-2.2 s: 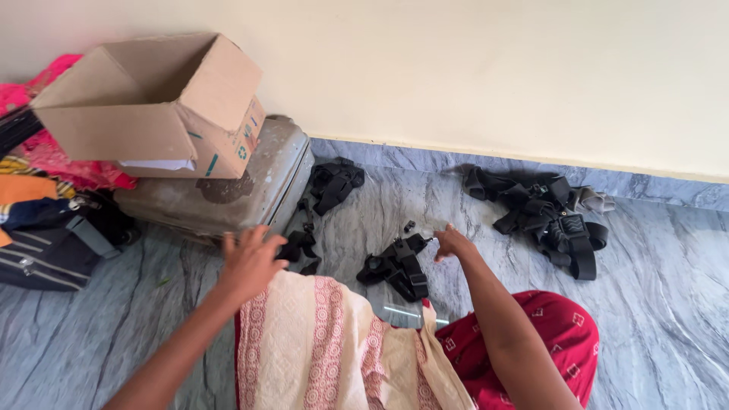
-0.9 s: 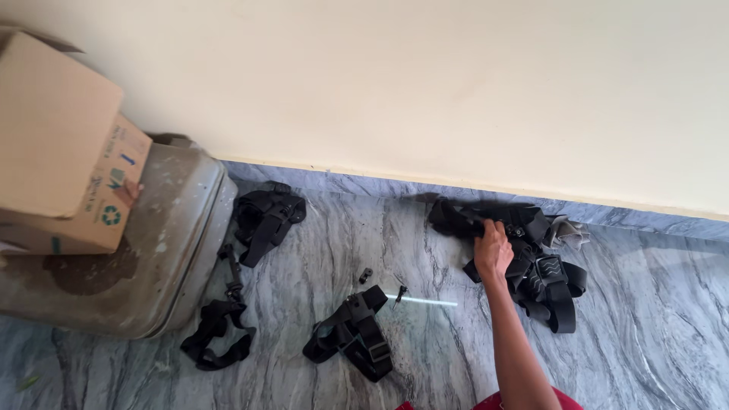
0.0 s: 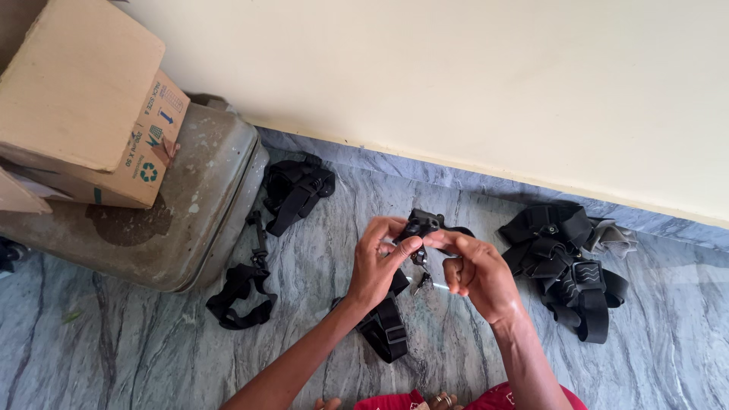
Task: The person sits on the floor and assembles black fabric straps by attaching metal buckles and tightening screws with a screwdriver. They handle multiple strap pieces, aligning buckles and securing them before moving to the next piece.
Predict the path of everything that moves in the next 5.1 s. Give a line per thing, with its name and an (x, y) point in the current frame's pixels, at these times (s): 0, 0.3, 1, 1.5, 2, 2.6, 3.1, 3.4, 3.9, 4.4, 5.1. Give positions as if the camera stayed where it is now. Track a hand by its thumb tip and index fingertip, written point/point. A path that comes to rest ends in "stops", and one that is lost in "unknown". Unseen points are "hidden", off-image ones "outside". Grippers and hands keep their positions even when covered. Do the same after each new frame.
black head strap with mount: (424, 230) (431, 277) (458, 273) (457, 281) (439, 274) (431, 282) (434, 280) (434, 273) (429, 276) (425, 278) (423, 290)
left hand: (421, 244)/(410, 239) (422, 244)/(421, 250) (442, 265)/(456, 247) (452, 280)/(457, 261) (436, 261)/(432, 244) (431, 259)/(431, 242) (431, 260)/(434, 243) (430, 260)/(433, 243) (430, 260)/(432, 244) (428, 260)/(429, 244) (424, 250)/(429, 265)
right hand: (458, 239)/(433, 232) (448, 256)/(447, 232) (462, 249)/(466, 259) (466, 242)/(472, 274) (459, 269)/(463, 245) (454, 257)/(453, 240) (464, 269)/(468, 235) (455, 270)/(460, 239) (457, 253)/(451, 237) (455, 259)/(452, 248) (462, 277)/(454, 264)

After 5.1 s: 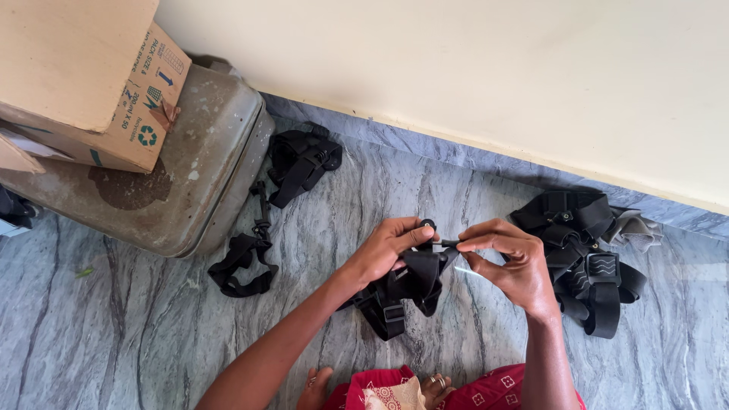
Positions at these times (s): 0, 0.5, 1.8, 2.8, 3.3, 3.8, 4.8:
black head strap with mount: (423, 269) (425, 263) (421, 263) (381, 244) (388, 246) (341, 241) (341, 241)
black head strap with mount: (563, 213) (563, 213) (563, 213) (563, 213) (576, 206) (580, 219) (435, 267)
left hand: (430, 229)/(434, 246) (429, 230)/(436, 242) (441, 256)/(429, 221) (370, 220)/(378, 205) (383, 249)/(385, 234) (405, 260)/(408, 245) (431, 246)/(434, 228)
right hand: (467, 259)/(460, 246) (469, 263)/(461, 253) (432, 242)/(427, 240) (406, 271)/(407, 271) (546, 212)/(562, 196) (593, 198)/(603, 199) (453, 231)/(456, 238)

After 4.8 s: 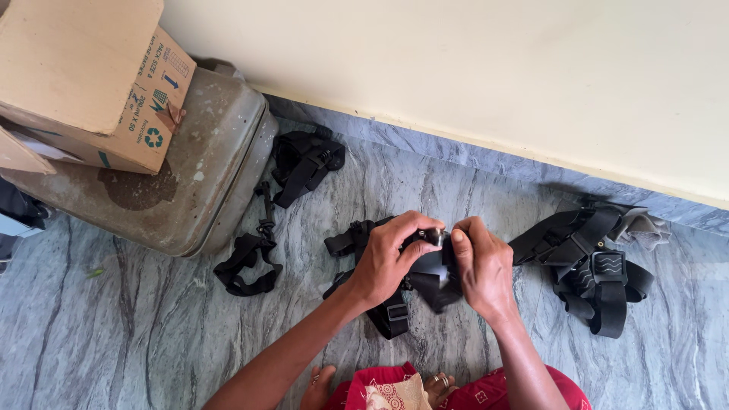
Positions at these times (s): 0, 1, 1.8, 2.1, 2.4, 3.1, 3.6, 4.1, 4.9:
black head strap with mount: (434, 266) (418, 253) (417, 257) (415, 257) stops
left hand: (433, 247)/(436, 229) (424, 229)/(423, 223) (424, 228)/(421, 219) (424, 229)/(422, 220) (422, 227)/(420, 221) (418, 224)/(415, 217) stops
right hand: (456, 231)/(459, 239) (442, 245)/(449, 231) (446, 241)/(447, 229) (447, 239)/(448, 228) (459, 245)/(459, 215) (451, 244)/(454, 214) (449, 233)/(445, 218) (443, 239)/(448, 225) (444, 241)/(448, 219)

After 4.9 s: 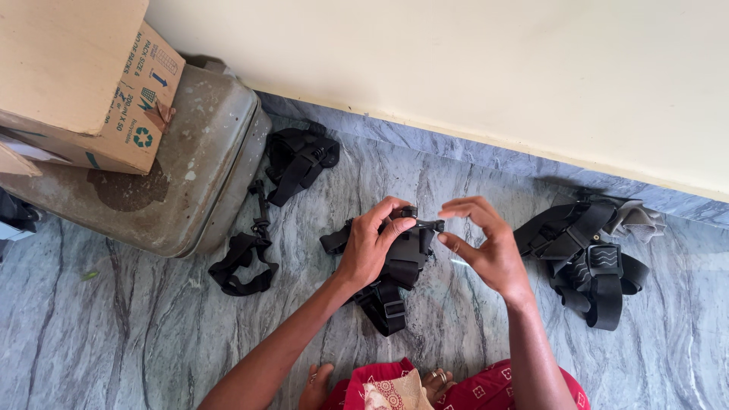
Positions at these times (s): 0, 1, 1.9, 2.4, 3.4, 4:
right hand: (440, 237)/(444, 214) (438, 244)/(439, 229) (447, 228)/(439, 216) (438, 243)/(444, 218) (434, 241)/(435, 226) (432, 245)/(434, 224)

